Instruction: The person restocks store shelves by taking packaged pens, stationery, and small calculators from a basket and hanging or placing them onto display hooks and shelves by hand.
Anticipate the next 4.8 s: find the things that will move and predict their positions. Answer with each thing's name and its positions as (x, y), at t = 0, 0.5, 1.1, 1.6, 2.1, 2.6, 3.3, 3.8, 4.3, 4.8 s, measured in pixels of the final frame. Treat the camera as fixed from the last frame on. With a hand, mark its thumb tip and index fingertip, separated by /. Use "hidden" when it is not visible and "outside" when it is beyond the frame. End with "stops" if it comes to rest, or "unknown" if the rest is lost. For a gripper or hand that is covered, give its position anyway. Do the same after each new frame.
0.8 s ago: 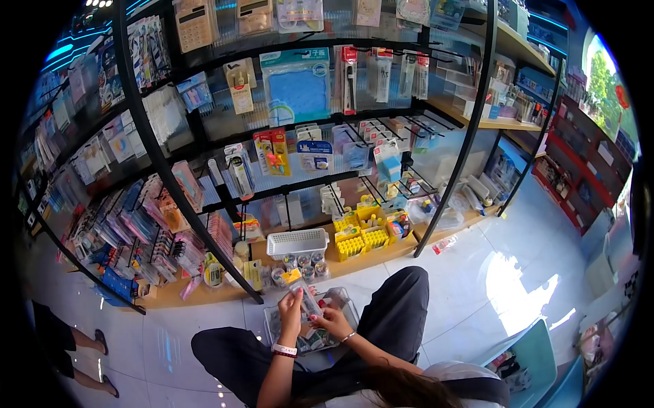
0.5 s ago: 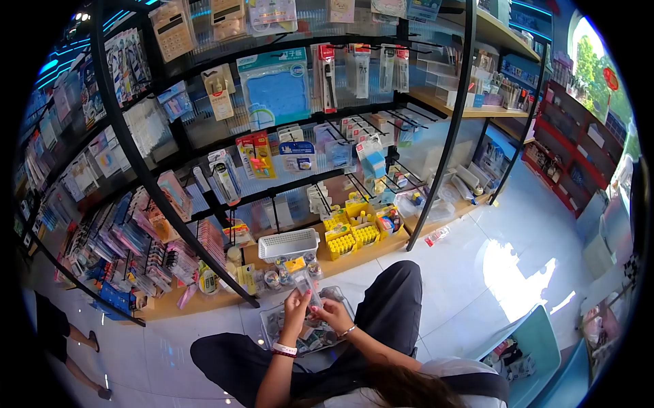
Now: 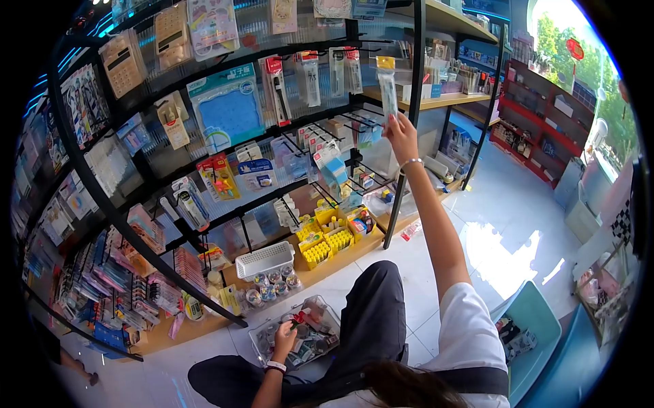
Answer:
slim stationery pack with yellow header: (388, 90) (386, 72) (384, 71) (360, 75) hidden hidden hidden hidden hidden hidden
small clear container with red lid: hidden hidden hidden hidden hidden hidden (294, 340) (298, 316) (259, 270) (241, 265)
left hand: (296, 327)/(291, 319) (290, 344)/(286, 337) (291, 350)/(287, 344) (289, 352)/(283, 344) (285, 352)/(272, 343) (284, 355)/(278, 354) (290, 345)/(284, 339) (293, 332)/(287, 326) (282, 342)/(274, 336) (279, 341)/(268, 339)
right hand: (391, 115)/(386, 112) (391, 86)/(386, 85) (393, 85)/(386, 84) (366, 77)/(365, 78) (344, 152)/(345, 150) (308, 354)/(306, 349) (290, 342)/(289, 334) (293, 319)/(294, 311) (258, 272)/(255, 265) (237, 267)/(237, 262)

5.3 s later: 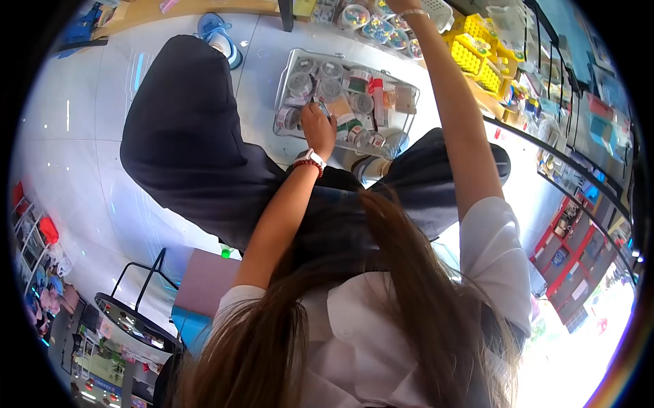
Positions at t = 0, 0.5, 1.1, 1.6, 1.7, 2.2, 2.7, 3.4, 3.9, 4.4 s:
small clear container with red lid: hidden hidden hidden hidden hidden (360, 112) outside outside hidden hidden
left hand: (332, 113)/(322, 102) (301, 113)/(289, 103) (296, 121)/(282, 110) (313, 108)/(294, 98) (340, 106)/(325, 91) (362, 114)/(360, 106) (346, 102)/(335, 86) (338, 101)/(328, 86) (334, 102)/(324, 88) (336, 106)/(323, 90)
right hand: outside (327, 106)/(336, 92) (366, 103)/(378, 91) (367, 110)/(374, 105) (369, 118)/(374, 121) (365, 131)/(371, 107) outside outside outside (404, 100)/(416, 99)

